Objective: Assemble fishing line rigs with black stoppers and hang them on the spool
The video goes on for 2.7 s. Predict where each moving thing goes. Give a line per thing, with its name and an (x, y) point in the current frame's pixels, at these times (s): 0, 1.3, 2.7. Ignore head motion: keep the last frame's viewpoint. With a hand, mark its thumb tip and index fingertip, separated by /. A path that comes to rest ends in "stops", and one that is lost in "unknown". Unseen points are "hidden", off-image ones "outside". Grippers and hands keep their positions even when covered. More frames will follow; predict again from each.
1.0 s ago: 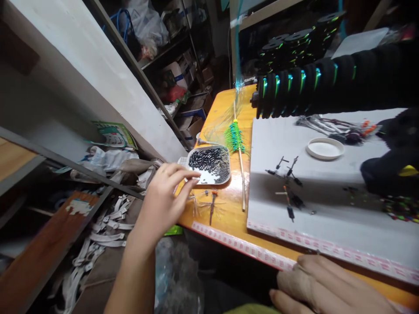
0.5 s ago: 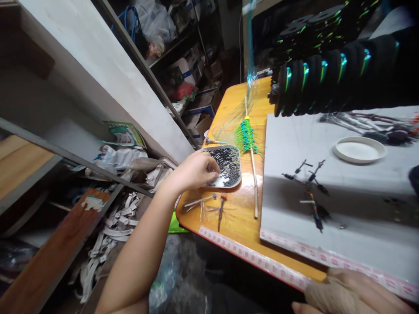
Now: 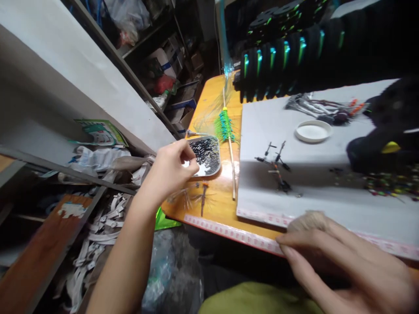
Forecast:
fishing line rig with black fittings: (282, 184) (279, 198) (286, 199)
small black stopper: (192, 162) (274, 285) (278, 295)
left hand: (194, 163)/(196, 164) (288, 295)/(267, 280) (294, 313)/(270, 293)
right hand: (290, 249)/(284, 251) (299, 293)/(279, 289) (309, 302)/(280, 294)

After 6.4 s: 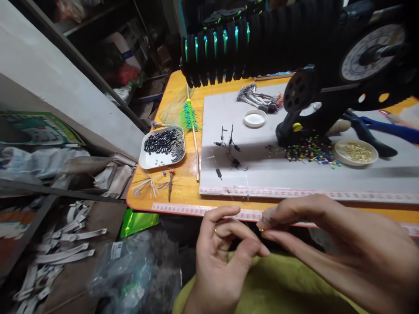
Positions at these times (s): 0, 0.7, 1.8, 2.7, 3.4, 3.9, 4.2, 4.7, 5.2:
fishing line rig with black fittings: (219, 174) (216, 166) (220, 176) (220, 174) (236, 168) (243, 169) (251, 166) (238, 157) (234, 158)
left hand: (253, 239)/(235, 214) (247, 236)/(232, 216) (244, 219)/(247, 220) (243, 220)/(235, 204) (233, 202)/(245, 189) (233, 193)/(251, 182) (255, 198)/(270, 165) (246, 192)/(255, 192) (231, 190)/(233, 194)
right hand: (272, 236)/(274, 223) (272, 242)/(254, 228) (255, 220)/(256, 208) (240, 212)/(251, 197) (265, 207)/(257, 196) (275, 209)/(269, 198) unknown

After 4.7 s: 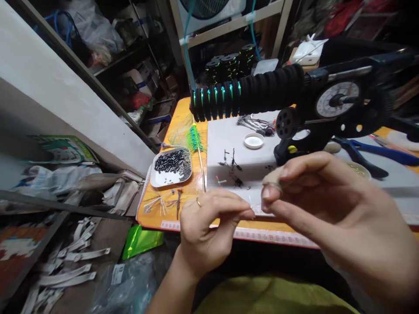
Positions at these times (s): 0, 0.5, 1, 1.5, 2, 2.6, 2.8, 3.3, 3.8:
fishing line rig with black fittings: (238, 181) (236, 181) (235, 181) (235, 181) (235, 183) (232, 180) (232, 182) (228, 181) (226, 183)
left hand: (248, 211)/(254, 212) (234, 209)/(236, 213) (235, 201)/(236, 205) (242, 203)/(245, 204) (239, 198)/(239, 203) (238, 198)/(236, 208) (235, 201)/(235, 199) (233, 195)/(227, 201) (232, 194)/(227, 200)
right hand: (262, 203)/(275, 188) (261, 209)/(252, 206) (271, 218)/(250, 221) (256, 211)/(265, 221) (259, 197)/(251, 188) (244, 212)/(244, 225) (243, 198)/(243, 209) (237, 197)/(230, 202) (239, 198)/(232, 196)

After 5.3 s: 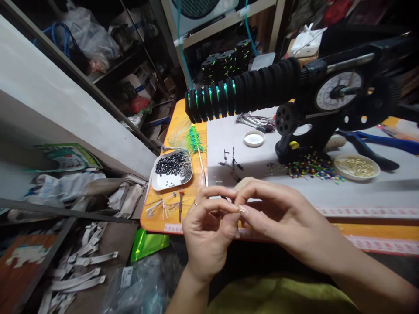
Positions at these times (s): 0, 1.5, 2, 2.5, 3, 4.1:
fishing line rig with black fittings: (236, 181) (224, 185) (226, 188) (232, 187) (235, 186) (230, 186)
left hand: (238, 213)/(237, 213) (218, 206)/(221, 208) (217, 205)/(220, 208) (215, 204)/(219, 206) (215, 204)/(218, 205) (221, 215)/(224, 215)
right hand: (236, 208)/(243, 221) (237, 208)/(233, 208) (234, 210)/(232, 205) (244, 208)/(240, 206) (245, 205)/(243, 204) (250, 211)/(247, 209)

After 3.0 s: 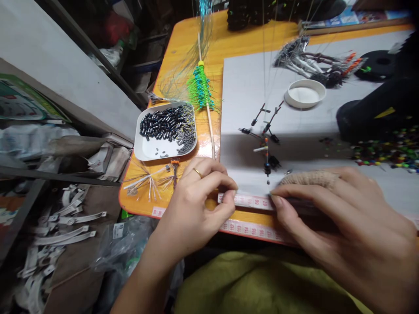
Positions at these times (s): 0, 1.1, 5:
fishing line rig with black fittings: (267, 167) (267, 170) (309, 206)
left hand: (229, 190)/(235, 193) (242, 212)/(253, 216) (374, 249)/(345, 247)
right hand: (278, 198)/(278, 197) (297, 213)/(296, 213) outside/(298, 286)

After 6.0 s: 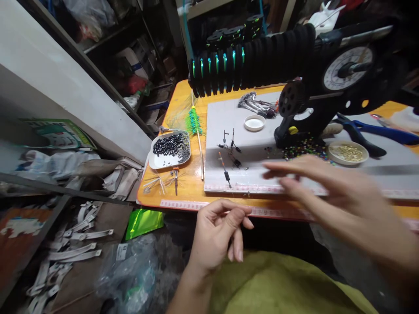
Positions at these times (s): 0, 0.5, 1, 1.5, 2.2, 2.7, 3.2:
fishing line rig with black fittings: (227, 176) (228, 174) (224, 173) (210, 172) (205, 159) (203, 136) (203, 136)
left hand: (244, 206)/(249, 215) (245, 205)/(241, 219) (234, 186)/(237, 198) (215, 193)/(220, 199) (199, 189)/(202, 182) (209, 182)/(219, 174) (296, 200)/(285, 178)
right hand: (282, 184)/(266, 172) (218, 161)/(224, 165) (215, 161)/(220, 166) (223, 135)/(213, 136) (225, 131)/(227, 142) (238, 140)/(237, 144) (274, 147)/(269, 162)

